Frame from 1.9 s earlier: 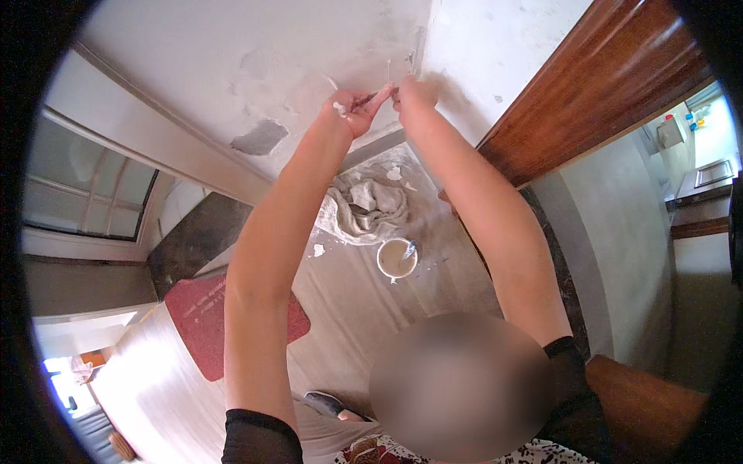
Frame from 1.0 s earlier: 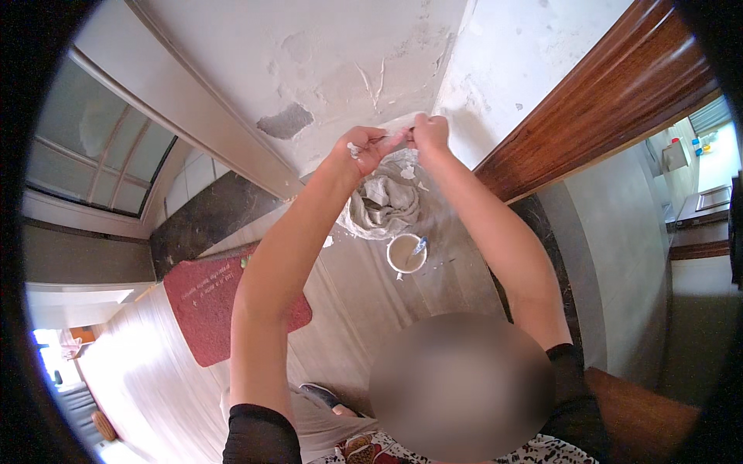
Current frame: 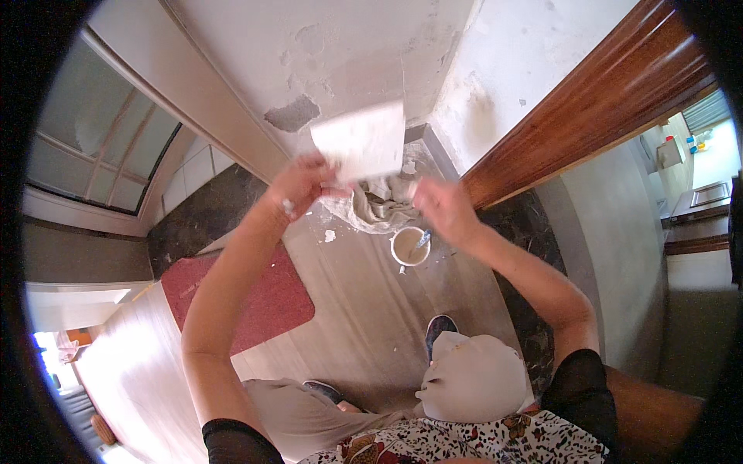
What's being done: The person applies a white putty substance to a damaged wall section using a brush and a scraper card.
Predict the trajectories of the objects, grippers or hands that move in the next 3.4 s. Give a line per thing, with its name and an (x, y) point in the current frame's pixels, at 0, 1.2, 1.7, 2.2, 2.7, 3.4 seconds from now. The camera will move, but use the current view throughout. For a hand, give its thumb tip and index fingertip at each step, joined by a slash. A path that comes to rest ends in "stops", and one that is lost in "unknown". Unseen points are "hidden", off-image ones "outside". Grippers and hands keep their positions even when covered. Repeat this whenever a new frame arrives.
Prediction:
white scraper card: (360, 142) (415, 288) (417, 283) (403, 271) (385, 264) (382, 255)
left hand: (337, 161)/(344, 159) (396, 280)/(403, 274) (392, 280)/(402, 273) (381, 268)/(388, 257) (363, 257)/(370, 256) (356, 250)/(367, 245)
right hand: (419, 190)/(419, 195) (410, 236)/(412, 236) (413, 239)/(423, 241) (432, 239)/(433, 247) (452, 249)/(445, 249) (459, 248)/(454, 236)

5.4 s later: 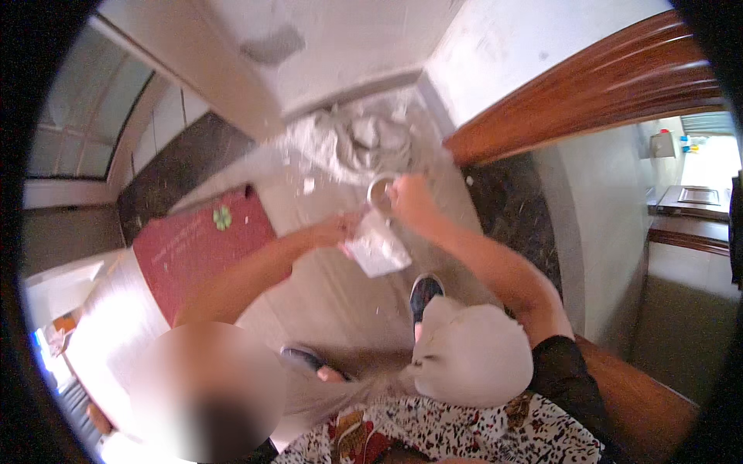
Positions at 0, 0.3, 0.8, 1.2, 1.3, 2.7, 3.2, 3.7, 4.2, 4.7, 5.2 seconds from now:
white scraper card: (376, 245) (373, 234) (368, 211) (373, 206) (365, 199) (363, 217) (368, 216) (366, 209) (340, 166) (320, 121) (305, 80)
blue-handled brush: hidden (403, 192) (414, 194) (415, 196) (419, 187) (404, 186) (415, 189) (405, 192) (424, 173) (413, 187) (402, 202)
left hand: (360, 231)/(369, 200) (355, 229)/(366, 206) (345, 199)/(353, 199) (346, 199)/(360, 191) (335, 195)/(349, 188) (340, 209)/(349, 200) (346, 205)/(359, 201) (339, 199)/(353, 194) (313, 172)/(325, 163) (296, 127)/(307, 121) (284, 91)/(297, 83)
right hand: (391, 179)/(401, 184) (420, 184)/(425, 188) (445, 199)/(436, 195) (441, 196)/(436, 187) (449, 191)/(444, 180) (417, 173)/(417, 174) (447, 183)/(438, 183) (436, 191)/(426, 182) (462, 181)/(453, 172) (412, 202)/(407, 197) (339, 62)/(336, 78)

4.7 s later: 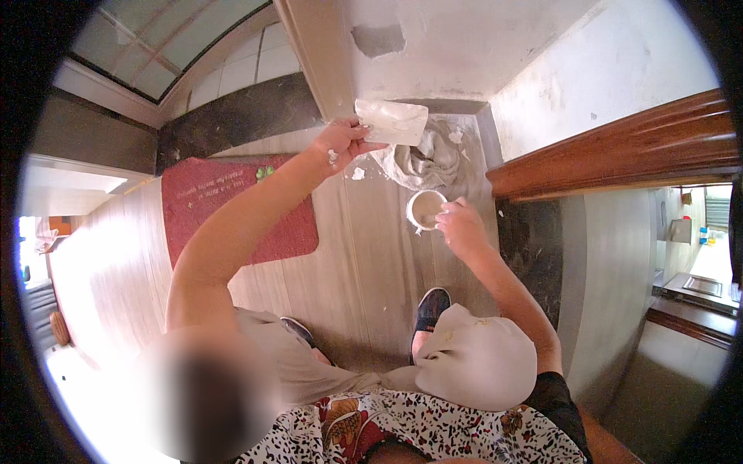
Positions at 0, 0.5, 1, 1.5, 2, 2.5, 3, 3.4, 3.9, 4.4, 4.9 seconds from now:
white scraper card: (391, 122) (391, 82) (387, 63) (386, 26) (394, 64) (400, 62) (421, 2) (436, 133) (372, 205) (389, 253) (375, 252)
blue-handled brush: (455, 203) (442, 213) (442, 213) (442, 213) (442, 213) (442, 213) (442, 213) (442, 213) (443, 215) (440, 202) (434, 202)
left hand: (370, 120)/(379, 118) (371, 86)/(382, 83) (363, 61)/(379, 61) (352, 26)/(372, 22) (369, 65)/(389, 60) (372, 57)/(384, 56) outside (407, 135)/(416, 128) (356, 188)/(364, 187) (387, 232)/(397, 228) (371, 230)/(380, 221)
right hand: (448, 217)/(444, 212) (425, 78)/(417, 90) (419, 55)/(414, 58) (417, 13)/(421, 18) (436, 68)/(435, 71) (425, 54)/(424, 54) outside (471, 148)/(458, 154) (452, 220)/(457, 207) (450, 209)/(449, 204) (444, 204)/(442, 201)

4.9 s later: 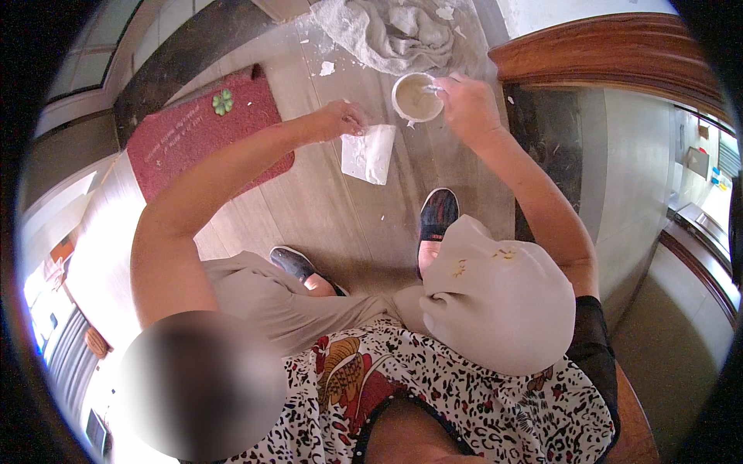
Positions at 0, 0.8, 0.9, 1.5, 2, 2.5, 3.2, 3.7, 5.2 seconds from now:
white scraper card: (368, 154) (396, 146) (395, 145) (390, 133) (396, 131) (393, 116) (384, 158) (388, 165) (393, 166)
blue-handled brush: (432, 89) (441, 101) (440, 100) (458, 104) (463, 117) (470, 111) (465, 98) hidden (453, 117)
white putty cup: (417, 99) (423, 100) (422, 99) (433, 96) (433, 96) (433, 96) (423, 110) (421, 112) (432, 117)
left hand: (361, 130)/(371, 118) (392, 117)/(401, 117) (390, 115)/(398, 116) (385, 103)/(390, 101) (393, 95)/(394, 99) (386, 81)/(390, 82) (383, 129)/(401, 111) (392, 135)/(397, 134) (394, 136)/(398, 135)
right hand: (445, 91)/(442, 88) (451, 93)/(452, 92) (450, 92)/(450, 91) (491, 112)/(486, 107) (497, 128)/(488, 122) (503, 123)/(498, 114) (480, 99)/(480, 92) (435, 112)/(432, 106) (481, 108)/(482, 106)

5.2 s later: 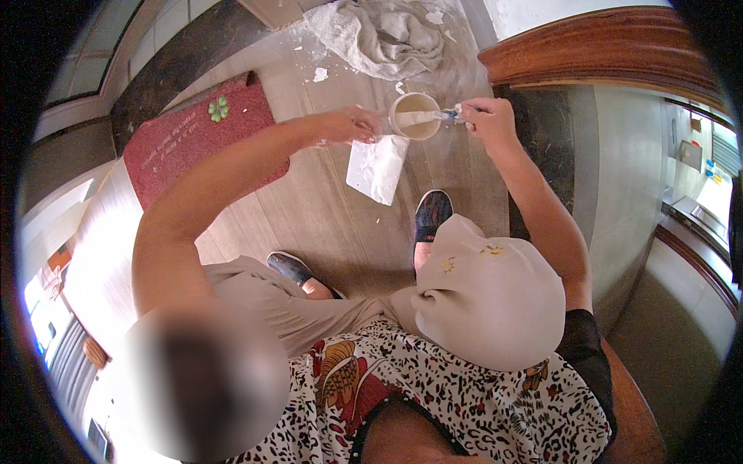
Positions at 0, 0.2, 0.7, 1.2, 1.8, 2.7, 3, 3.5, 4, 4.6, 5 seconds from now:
white scraper card: (377, 168) (372, 161) (387, 141) (373, 84) outside outside outside outside outside outside outside
left hand: (378, 138)/(381, 137) (368, 132)/(371, 133) (375, 111)/(380, 113) (344, 67)/(354, 63) outside outside outside unknown
right hand: (463, 106)/(464, 104) (475, 117)/(470, 118) (469, 133)/(463, 122) (477, 134)/(470, 124) (422, 13)/(403, 24) outside outside outside outside unknown

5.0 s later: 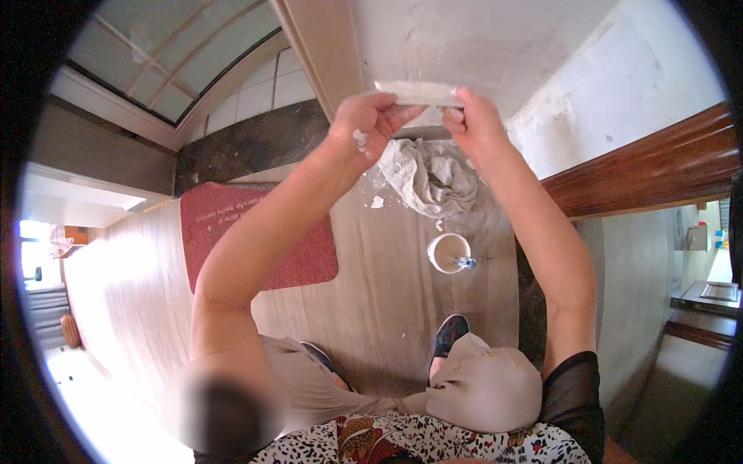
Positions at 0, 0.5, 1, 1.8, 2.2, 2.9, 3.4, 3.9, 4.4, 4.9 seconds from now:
white scraper card: (420, 94) (402, 77) (418, 77) (433, 43) outside (447, 23) (427, 101) (404, 90) (433, 12) (428, 109)
left hand: (389, 89)/(405, 90) (372, 70)/(382, 71) (385, 74)/(400, 74) (396, 33)/(409, 33) outside (404, 14)/(418, 13) (394, 96)/(405, 98) (371, 81)/(383, 82) outside (403, 102)/(415, 109)
right hand: (457, 87)/(455, 89) (429, 70)/(433, 69) (461, 77)/(460, 80) (467, 39)/(467, 37) outside (487, 22)/(484, 19) (457, 94)/(453, 97) (427, 83)/(425, 79) (473, 16)/(468, 12) (455, 100)/(455, 101)

